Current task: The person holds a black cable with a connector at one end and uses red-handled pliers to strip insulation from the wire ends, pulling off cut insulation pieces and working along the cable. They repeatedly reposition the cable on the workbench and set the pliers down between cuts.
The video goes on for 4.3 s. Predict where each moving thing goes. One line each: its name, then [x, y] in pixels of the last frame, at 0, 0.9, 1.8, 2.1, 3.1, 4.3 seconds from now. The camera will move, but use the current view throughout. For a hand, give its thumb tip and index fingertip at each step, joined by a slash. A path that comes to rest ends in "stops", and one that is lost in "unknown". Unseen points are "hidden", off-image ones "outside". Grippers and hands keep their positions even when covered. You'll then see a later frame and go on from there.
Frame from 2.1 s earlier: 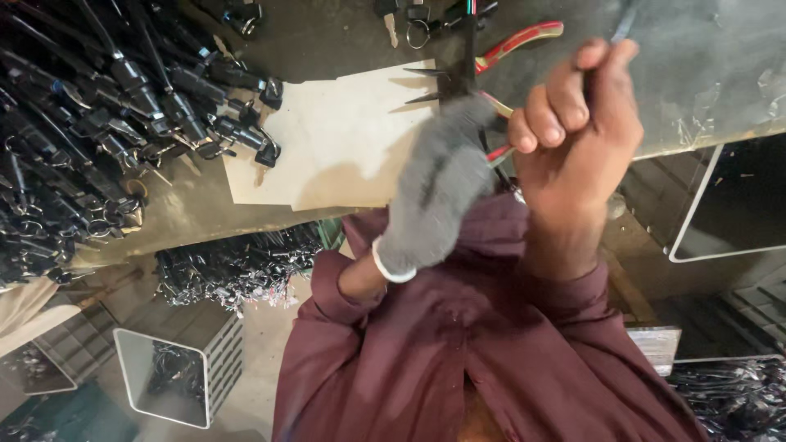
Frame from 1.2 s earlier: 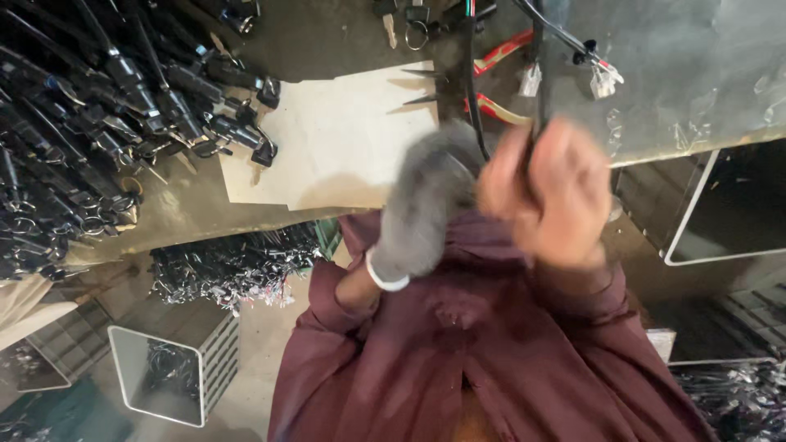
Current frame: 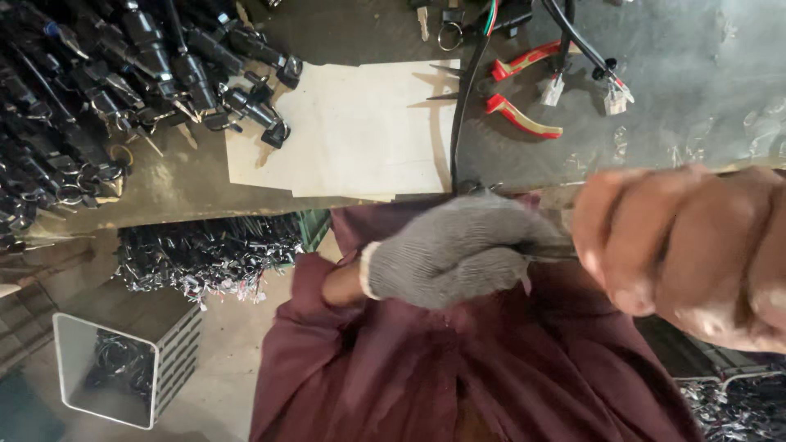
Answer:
red-handled needle-nose pliers: [496, 88] [496, 88] [496, 88] [496, 88] [496, 88] [503, 152]
black cable with key switch and connector: [553, 249] [376, 157] [395, 125] [370, 167] [384, 100] [505, 131]
left hand: [510, 278]/[531, 246] [410, 172]/[404, 141] [462, 178]/[448, 158] [447, 207]/[452, 180] [392, 141]/[405, 115] [476, 210]/[460, 134]
right hand: [760, 319]/[735, 222] [461, 168]/[466, 134] [477, 156]/[470, 167] [462, 188]/[448, 187] [482, 135]/[522, 77] [480, 154]/[496, 134]

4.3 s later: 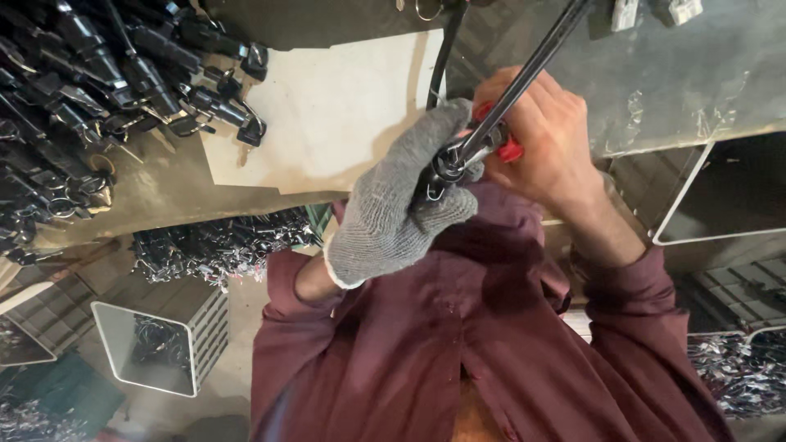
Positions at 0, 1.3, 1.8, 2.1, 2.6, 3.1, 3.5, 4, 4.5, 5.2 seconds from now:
red-handled needle-nose pliers: [497, 135] [505, 163] [559, 66] [567, 45] stops
black cable with key switch and connector: [497, 113] [551, 189] [276, 139] hidden hidden hidden hidden hidden hidden hidden
black cable with key switch and connector: [445, 52] [445, 52] [445, 52] [450, 66] [507, 163] [387, 262] [362, 202] [545, 301] [379, 115] [325, 137]
left hand: [468, 204]/[445, 120] [481, 243]/[499, 168] [322, 127]/[263, 68] [303, 119]/[223, 60] [452, 216]/[465, 175] [420, 163]/[444, 142] [315, 169]/[354, 150] [532, 274]/[550, 246] [409, 126]/[405, 88] [449, 165]/[428, 131]
right hand: [476, 133]/[492, 110] [459, 172]/[497, 150] [504, 101]/[577, 36] [416, 106]/[467, 76] [575, 132]/[614, 101] [399, 286]/[380, 260] [416, 188]/[423, 163] outside [432, 159]/[440, 106] [470, 155]/[463, 117]

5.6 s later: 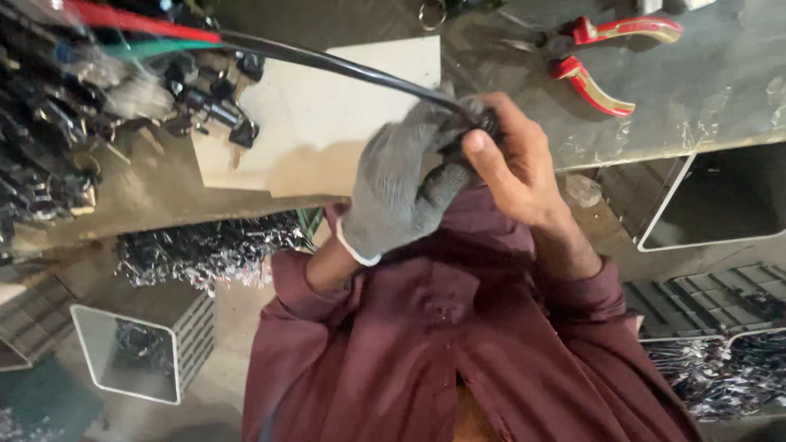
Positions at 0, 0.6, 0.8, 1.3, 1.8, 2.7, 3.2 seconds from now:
red-handled needle-nose pliers: [575, 50] [575, 50] [575, 50] [575, 50] [493, 137] [478, 156] [470, 164]
black cable with key switch and connector: [387, 81] [369, 160] [426, 109] [414, 87] [491, 137] [483, 118] [485, 122]
left hand: [467, 163]/[450, 119] [448, 225]/[461, 187] [462, 191]/[459, 175] [403, 138]/[422, 101] [425, 168]/[444, 138] [439, 176]/[412, 123] [431, 184]/[415, 117]
right hand: [475, 137]/[463, 119] [465, 207]/[423, 179] [471, 187]/[442, 148] [540, 100]/[614, 25] [469, 144]/[485, 126] [455, 146]/[485, 136] [442, 142]/[467, 132]

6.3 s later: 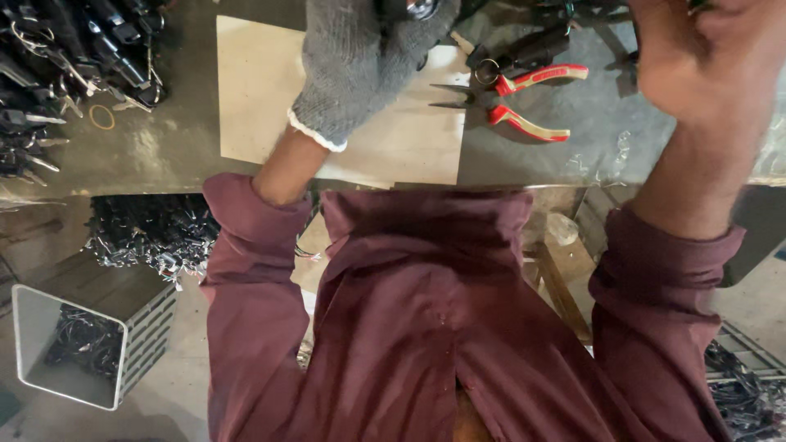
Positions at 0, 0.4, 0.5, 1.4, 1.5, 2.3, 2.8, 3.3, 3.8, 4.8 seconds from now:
black cable with key switch and connector: [420, 10] [441, 23] [449, 51] [380, 164] [387, 162] [535, 147] [396, 142] [366, 144] [411, 91] [383, 78]
left hand: [444, 19]/[416, 7] [490, 72]/[456, 19] [494, 97]/[458, 46] [372, 185]/[375, 127] [382, 192]/[379, 123] [461, 187]/[479, 198] [436, 158]/[436, 127] [458, 181]/[447, 138] [464, 177]/[469, 141] [406, 129]/[415, 109]
right hand: [674, 22]/[680, 30] [680, 29]/[687, 36] [657, 32]/[675, 23] [427, 196]/[455, 191] [441, 184]/[467, 169] outside [482, 161]/[489, 121] [461, 175]/[470, 139] [468, 167]/[461, 175] [458, 149]/[518, 88]

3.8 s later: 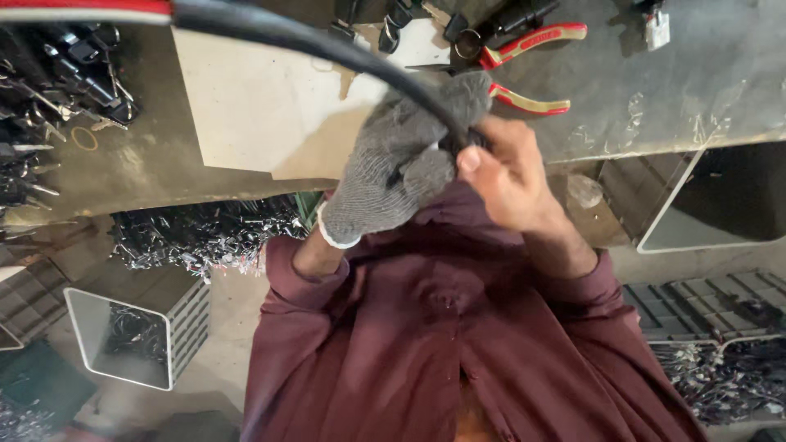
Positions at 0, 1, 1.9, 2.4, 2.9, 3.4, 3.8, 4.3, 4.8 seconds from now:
red-handled needle-nose pliers: [494, 72] [494, 72] [479, 139] [476, 146] [481, 157] [478, 145] [497, 86] [516, 70] [516, 70]
black cable with key switch and connector: [387, 74] [350, 66] [475, 117] [490, 126] [501, 107] [501, 132] [261, 125] outside outside
black cable with key switch and connector: [350, 12] [350, 12] [350, 12] [350, 12] [350, 12] [350, 12] [350, 12] [334, 7] [458, 178]
left hand: [452, 161]/[454, 122] [383, 118]/[393, 93] [417, 205]/[420, 131] [452, 185]/[415, 107] [423, 158]/[418, 115] [452, 214]/[451, 137] [294, 130]/[235, 68] [375, 48]/outside [451, 141]/[451, 102]
right hand: [458, 149]/[454, 156] [446, 130]/[506, 56] [434, 134]/[476, 113] [447, 136]/[472, 121] [462, 166]/[478, 132] [440, 137]/[468, 112] [465, 119]/[497, 58] [474, 7]/[452, 3] [440, 248]/[422, 245]

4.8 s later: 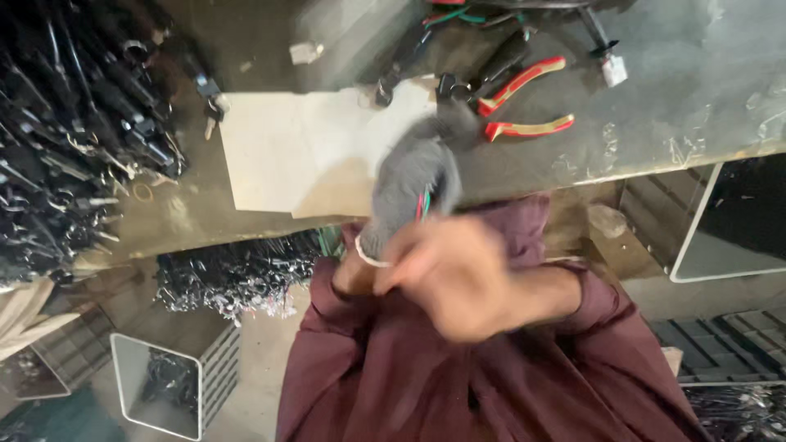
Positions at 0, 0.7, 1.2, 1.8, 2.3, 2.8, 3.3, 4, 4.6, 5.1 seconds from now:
red-handled needle-nose pliers: [496, 118] [496, 118] [496, 118] [496, 118] [496, 118] [496, 118] [496, 118] [496, 118] [505, 118] [485, 167]
black cable with key switch and connector: [424, 203] [501, 240] [485, 178] [358, 171] [361, 166] [384, 150] [447, 128] [393, 173] [429, 131] [499, 175]
left hand: [440, 177]/[440, 144] [478, 245]/[486, 230] [442, 217]/[470, 182] [440, 188]/[423, 164] [453, 200]/[431, 170] [444, 183]/[430, 155] [439, 178]/[403, 131] [444, 242]/[448, 221] [406, 171]/[422, 154] [436, 220]/[437, 170]
right hand: [411, 259]/[398, 258] [550, 221]/[535, 217] [669, 99]/[642, 59] [434, 182]/[460, 122] [454, 191]/[456, 157] [447, 188]/[458, 148] [457, 166]/[460, 169] [457, 241]/[421, 202] [491, 150]/[533, 96] [473, 173]/[481, 159]

